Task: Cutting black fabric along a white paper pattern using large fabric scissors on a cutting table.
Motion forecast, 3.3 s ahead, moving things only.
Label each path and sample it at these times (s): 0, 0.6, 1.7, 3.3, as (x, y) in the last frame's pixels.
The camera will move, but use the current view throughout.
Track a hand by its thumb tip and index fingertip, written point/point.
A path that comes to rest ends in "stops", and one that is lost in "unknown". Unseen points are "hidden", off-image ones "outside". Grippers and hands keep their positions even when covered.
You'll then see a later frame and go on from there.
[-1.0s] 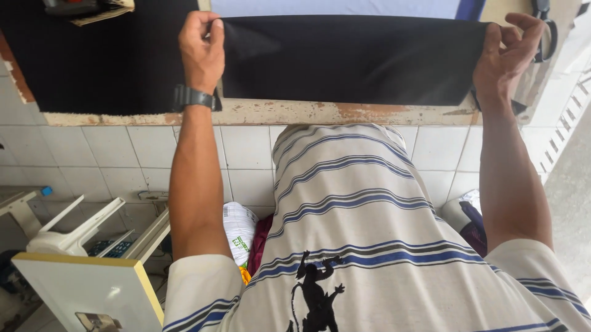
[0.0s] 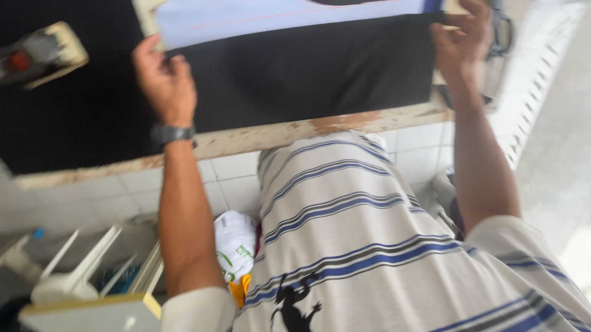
left hand: (176, 58)/(159, 36) (175, 60)/(149, 40) (233, 58)/(204, 26) outside
right hand: (440, 23)/(463, 2) (433, 23)/outside (383, 60)/(412, 13) outside

